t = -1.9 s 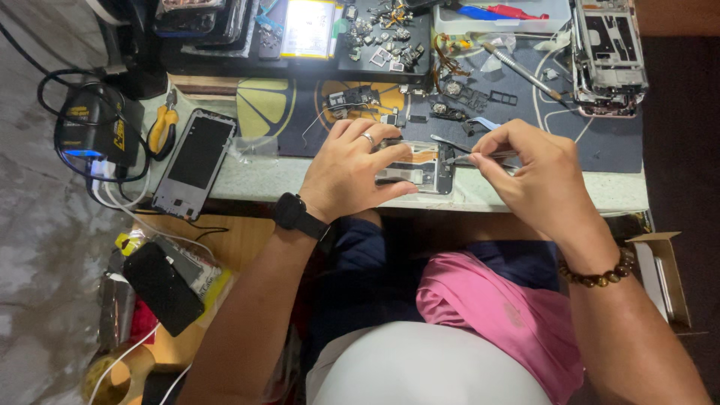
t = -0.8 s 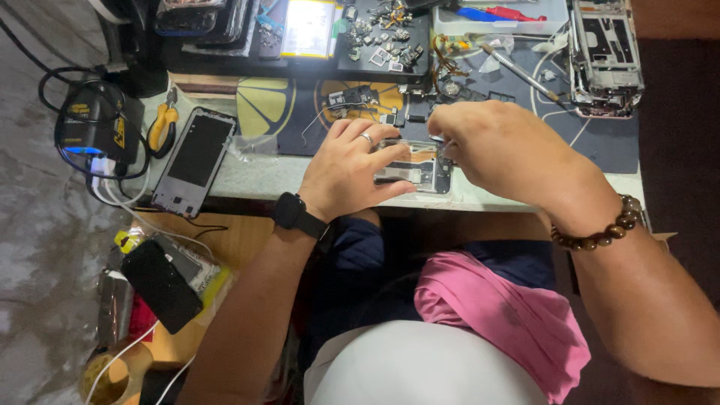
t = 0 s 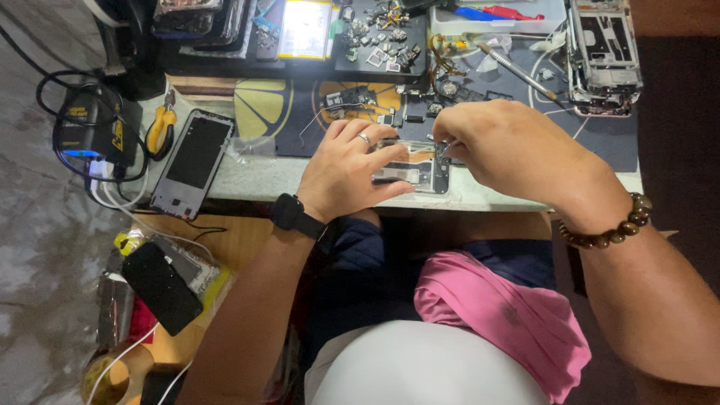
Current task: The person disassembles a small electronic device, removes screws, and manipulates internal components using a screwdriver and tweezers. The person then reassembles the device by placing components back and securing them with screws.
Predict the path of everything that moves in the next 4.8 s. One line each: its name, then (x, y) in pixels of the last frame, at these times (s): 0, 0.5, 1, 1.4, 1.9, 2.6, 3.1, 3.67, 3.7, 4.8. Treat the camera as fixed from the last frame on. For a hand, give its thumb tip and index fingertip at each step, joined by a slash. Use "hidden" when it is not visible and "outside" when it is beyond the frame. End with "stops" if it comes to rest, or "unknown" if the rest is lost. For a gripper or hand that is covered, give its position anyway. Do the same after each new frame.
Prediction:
silver precision screwdriver with red cap: (449, 145) (447, 146) (446, 140) (472, 152) (482, 161) (489, 160) (485, 162) (485, 162) (485, 161) (486, 151)
left hand: (409, 189)/(403, 151) (409, 187)/(403, 151) (423, 169)/(420, 159) (427, 165)/(422, 159) (428, 165)/(423, 158) (413, 123)/(412, 121) (393, 22)/(387, 32) (403, 35)/(393, 41) (403, 41)/(394, 47) (413, 187)/(405, 154)
right hand: (442, 155)/(446, 137) (443, 150)/(444, 143) (442, 152)/(447, 137) (465, 157)/(465, 143) (478, 166)/(487, 160) (485, 160)/(498, 152) (480, 161)/(492, 156) (480, 161)/(492, 156) (480, 161)/(492, 156) (476, 154)/(493, 122)

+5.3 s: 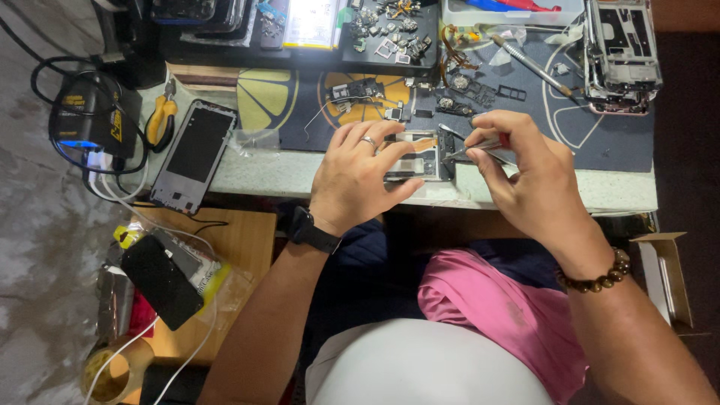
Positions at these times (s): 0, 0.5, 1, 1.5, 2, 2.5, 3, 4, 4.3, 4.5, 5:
silver precision screwdriver with red cap: (480, 146) (458, 153) (446, 146) (444, 145) (442, 144) (444, 147) (456, 146) (488, 160) (497, 160) stops
left hand: (417, 181)/(409, 147) (416, 182)/(410, 148) (417, 182)/(409, 148) (417, 183)/(411, 147) (437, 166)/(429, 152) (434, 172)/(430, 155) (434, 173)/(427, 158) (433, 166)/(427, 157) (423, 146)/(424, 142) (414, 85)/(413, 84) (415, 17)/(406, 18)
right hand: (470, 151)/(481, 121) (448, 151)/(480, 147) (438, 145)/(453, 139) (446, 149)/(470, 140) (442, 146)/(454, 140) (439, 152)/(448, 139) (454, 155)/(459, 139) (488, 168)/(494, 161) (496, 159)/(510, 153) stops

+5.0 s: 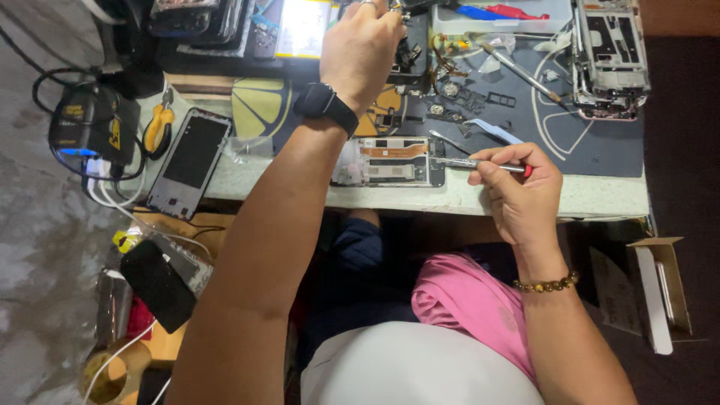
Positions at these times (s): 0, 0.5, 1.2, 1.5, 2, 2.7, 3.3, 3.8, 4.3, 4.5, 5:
silver precision screwdriver with red cap: (484, 165) (496, 163) (482, 162) (475, 157) (456, 150) (441, 150) (450, 151) (459, 150) (475, 161) (495, 163) (500, 166)
left hand: (403, 29)/(394, 30) (402, 193)/(399, 144) (394, 196)/(391, 165) (395, 196)/(392, 165) (395, 196)/(392, 166) (394, 196)/(392, 165) (395, 196)/(392, 165) (397, 200)/(393, 168) (419, 171)/(420, 162) (422, 173)/(421, 162) (425, 162)/(421, 161)
right hand: (486, 165)/(499, 160) (491, 159)/(510, 149) (472, 162)/(486, 146) (459, 160)/(473, 148) (448, 160)/(464, 146) (438, 158)/(449, 151) (443, 163)/(442, 147) (448, 159)/(456, 136) (469, 166)/(478, 149) (487, 165)/(506, 152) (495, 165)/(517, 155)

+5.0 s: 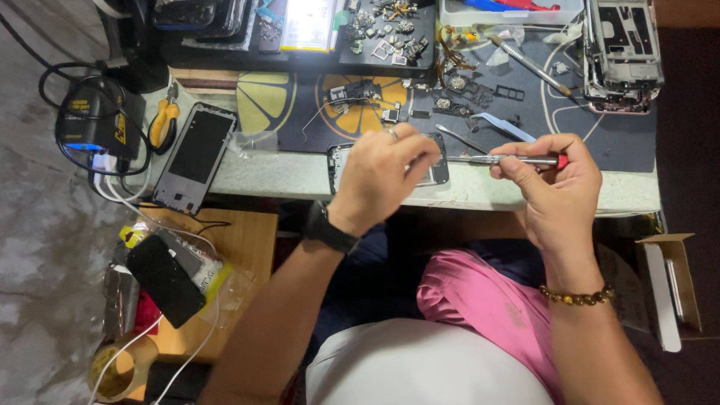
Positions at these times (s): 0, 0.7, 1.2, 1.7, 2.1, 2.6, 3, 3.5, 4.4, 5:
silver precision screwdriver with red cap: (512, 161) (508, 167) (504, 175) (468, 167) (440, 176) (441, 172) (444, 166) (455, 162) (498, 182) (501, 170)
left hand: (434, 157)/(431, 155) (406, 18)/(401, 23) (420, 187)/(416, 157) (418, 188)/(414, 160) (418, 190)/(413, 159) (418, 190)/(414, 160) (418, 191)/(413, 163) (419, 190)/(415, 161) (431, 184)/(432, 162) (412, 24)/(406, 25)
right hand: (506, 160)/(530, 149) (501, 167)/(523, 156) (490, 179)/(514, 166) (451, 180)/(476, 170) (435, 178)/(429, 172) (442, 173)/(440, 167) (443, 173)/(448, 162) (454, 169)/(458, 161) (495, 184)/(500, 175) (499, 173)/(509, 165)

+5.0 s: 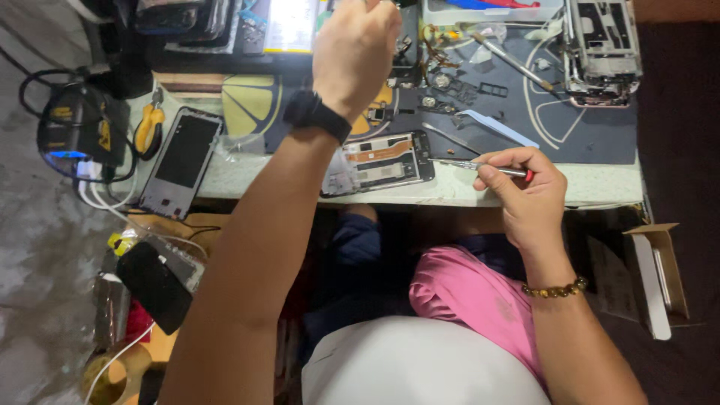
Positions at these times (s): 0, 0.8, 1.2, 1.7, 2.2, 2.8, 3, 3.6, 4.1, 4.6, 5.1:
silver precision screwdriver with red cap: (486, 168) (489, 169) (481, 175) (475, 160) (477, 165) (465, 167) (450, 168) (442, 169) stops
left hand: (394, 25)/(389, 26) (422, 78)/(418, 78) (422, 174)/(424, 167) (418, 173)/(417, 164) (420, 174)/(418, 156) (423, 178)/(418, 157) (423, 177)/(419, 158) (422, 178)/(418, 160) (420, 179)/(417, 161) (422, 180)/(420, 176) (422, 181)/(422, 174)
right hand: (485, 170)/(494, 162) (485, 169)/(494, 163) (473, 174)/(482, 169) (470, 164)/(492, 143) (468, 168)/(484, 141) (449, 171)/(462, 152) (443, 171)/(481, 163) (439, 170)/(456, 165) (434, 196)/(446, 170) (446, 178)/(449, 168) (445, 184)/(443, 170)

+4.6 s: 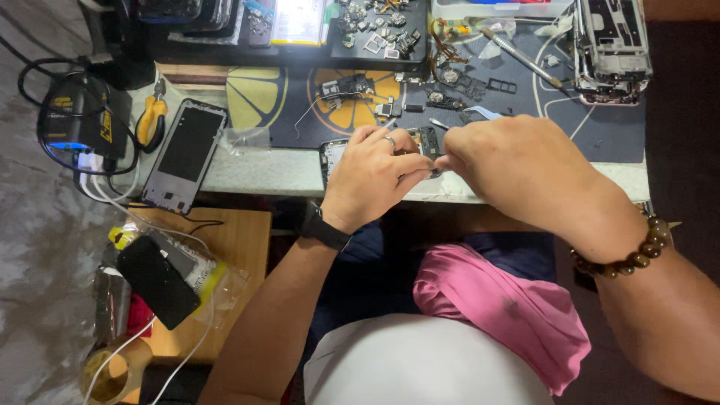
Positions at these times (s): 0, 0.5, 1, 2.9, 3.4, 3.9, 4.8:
silver precision screwdriver with red cap: (443, 161) (446, 161) (473, 170) (477, 164) stops
right hand: (454, 173)/(457, 162) (453, 178)/(451, 164) (479, 173)/(471, 157) unknown

